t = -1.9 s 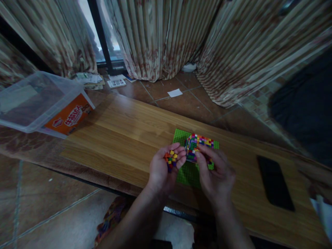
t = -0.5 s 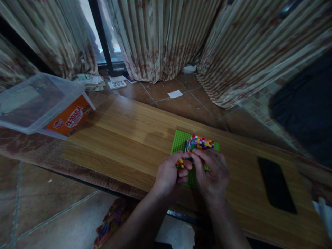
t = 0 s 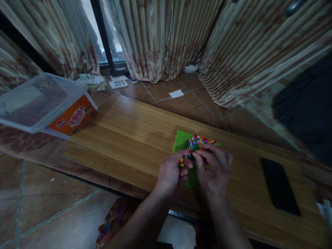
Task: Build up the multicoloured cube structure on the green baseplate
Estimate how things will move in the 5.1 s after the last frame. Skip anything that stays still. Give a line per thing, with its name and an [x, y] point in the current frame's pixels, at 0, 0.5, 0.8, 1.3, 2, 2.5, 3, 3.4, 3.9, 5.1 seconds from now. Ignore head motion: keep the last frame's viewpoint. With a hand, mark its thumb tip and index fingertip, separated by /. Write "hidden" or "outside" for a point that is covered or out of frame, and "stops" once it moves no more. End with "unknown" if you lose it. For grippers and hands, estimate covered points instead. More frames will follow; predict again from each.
handful of small multicoloured bricks: [181, 163] [185, 167] [187, 167] [180, 165] [181, 163] [175, 164] [178, 168] [179, 167] [181, 168] [189, 171]
small yellow brick: hidden hidden hidden hidden [188, 156] [205, 159] [220, 162] [214, 160] [213, 159] hidden
left hand: [186, 153]/[191, 154] [188, 153]/[195, 154] [190, 153]/[196, 156] [183, 151]/[190, 150] [177, 147]/[189, 141] [178, 151]/[183, 150] [184, 156]/[188, 155] [185, 156]/[189, 155] [187, 157]/[190, 156] [190, 155]/[204, 150]
right hand: [195, 154]/[196, 153] [197, 151]/[199, 150] [198, 149]/[200, 149] [197, 149]/[198, 150] [190, 159]/[188, 153] [234, 154]/[238, 153] [222, 163]/[222, 161] [216, 159]/[216, 160] [214, 158]/[215, 160] [197, 173]/[191, 171]

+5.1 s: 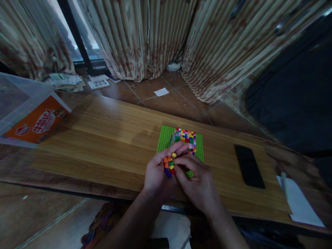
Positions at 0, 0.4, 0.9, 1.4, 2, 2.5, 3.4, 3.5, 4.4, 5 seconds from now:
handful of small multicoloured bricks: [169, 165] [160, 162] [174, 165] [178, 166] [173, 164] [168, 162] [159, 160] [160, 159] hidden hidden
small orange brick: hidden [202, 152] [196, 154] [194, 151] [191, 153] hidden hidden hidden hidden hidden
small purple brick: hidden hidden hidden hidden hidden [176, 164] [191, 155] [191, 155] [190, 150] [190, 149]
small red brick: hidden hidden hidden hidden hidden [171, 168] [163, 165] [164, 165] hidden hidden
small yellow brick: hidden hidden hidden hidden hidden [171, 151] [162, 150] [162, 149] hidden hidden
small green brick: hidden hidden hidden hidden hidden [169, 160] [160, 158] [161, 158] hidden hidden
left hand: [169, 150]/[181, 144] [163, 150]/[169, 148] [181, 155]/[187, 152] [185, 156]/[191, 153] [179, 153]/[186, 151] [167, 147]/[177, 141] [159, 145]/[166, 140] [159, 145]/[166, 140] [185, 153]/[189, 152] [183, 153]/[188, 151]
right hand: [177, 166]/[171, 165] [203, 156]/[199, 150] [196, 155]/[196, 155] [195, 154]/[195, 154] [195, 155]/[194, 157] [188, 167]/[185, 164] [191, 159]/[190, 152] [191, 158]/[193, 151] [194, 151]/[189, 150] [192, 147]/[194, 148]

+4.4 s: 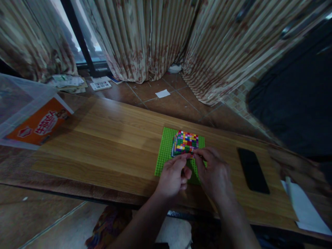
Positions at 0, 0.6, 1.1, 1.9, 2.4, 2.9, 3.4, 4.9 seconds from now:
handful of small multicoloured bricks: hidden hidden [171, 166] [169, 163] [166, 163] [163, 163] [163, 164] [171, 167]
small red brick: hidden hidden hidden [175, 170] [204, 153] [195, 155] [196, 155] hidden
small yellow brick: hidden hidden [174, 158] [173, 153] [169, 153] [166, 156] [166, 156] [185, 158]
left hand: [188, 156]/[192, 155] [186, 156]/[191, 155] [174, 152]/[183, 149] [166, 149]/[179, 141] [161, 147]/[174, 142] [160, 149]/[171, 146] [160, 149]/[171, 148] [163, 147]/[181, 146]
right hand: [197, 154]/[192, 154] [195, 150]/[196, 151] [203, 150]/[204, 152] [176, 174]/[173, 171] [204, 158]/[202, 151] [200, 158]/[196, 155] [199, 157]/[195, 156] [188, 161]/[183, 158]

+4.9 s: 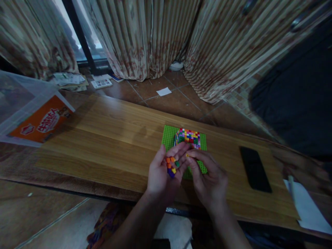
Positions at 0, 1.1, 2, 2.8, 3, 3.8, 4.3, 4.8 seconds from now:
handful of small multicoloured bricks: [172, 165] [168, 167] [166, 163] [168, 164] [169, 165] [161, 162] stops
small yellow brick: [187, 156] [195, 149] hidden hidden hidden hidden hidden hidden
small green brick: [177, 164] hidden [171, 164] [174, 161] [175, 160] [194, 153] [195, 152] hidden
small yellow brick: [174, 170] hidden [168, 168] [171, 168] [173, 169] [165, 166] stops
left hand: [165, 145]/[183, 144] [171, 151]/[179, 151] [165, 148]/[175, 147] [160, 144]/[178, 140] [162, 144]/[181, 141] [157, 143]/[168, 143] [157, 144]/[169, 143] [155, 142]/[171, 141]
right hand: [190, 159]/[185, 156] [199, 152]/[196, 150] [202, 155]/[193, 151] [179, 167]/[174, 160] [180, 165]/[176, 160] [196, 154]/[195, 153] [195, 151]/[198, 153] [207, 150]/[209, 151]

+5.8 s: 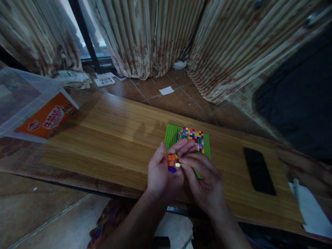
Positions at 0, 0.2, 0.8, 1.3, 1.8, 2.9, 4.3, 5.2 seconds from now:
handful of small multicoloured bricks: [173, 163] [171, 162] [169, 160] [167, 160] [165, 160] [163, 159] [163, 158] [168, 161]
small purple brick: hidden hidden [171, 169] [169, 168] [168, 167] [170, 164] [174, 165] [192, 152]
small yellow-orange brick: hidden hidden [174, 154] [171, 153] [168, 154] hidden [166, 153] hidden
left hand: [164, 142]/[186, 141] [164, 142]/[185, 140] [160, 140]/[182, 137] [158, 140]/[180, 138] [156, 140]/[176, 138] [160, 145]/[172, 145] [156, 140]/[174, 139] [174, 150]/[181, 149]
right hand: [184, 166]/[178, 163] [183, 167]/[177, 163] [184, 169]/[178, 163] [182, 171]/[177, 168] [185, 168]/[184, 167] [199, 147]/[201, 142] [177, 168]/[173, 167] [196, 155]/[193, 153]

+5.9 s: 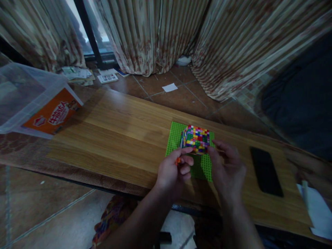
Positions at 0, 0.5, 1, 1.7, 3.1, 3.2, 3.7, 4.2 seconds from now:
handful of small multicoloured bricks: [179, 160] [172, 159] [171, 158] [176, 160] [171, 159] stops
small yellow-orange brick: hidden hidden [175, 156] [180, 157] [199, 146] [199, 146] hidden hidden
left hand: [183, 148]/[192, 148] [176, 146]/[184, 145] [171, 144]/[185, 140] [174, 143]/[190, 139] [175, 148]/[182, 147] [175, 147]/[181, 146] [172, 147]/[179, 145] [168, 142]/[183, 139]
right hand: [210, 148]/[211, 143] [202, 146]/[207, 139] [210, 147]/[212, 141] [185, 161]/[181, 154] [201, 148]/[201, 146] [201, 148]/[202, 145] [201, 145]/[206, 138] [204, 146]/[210, 140]

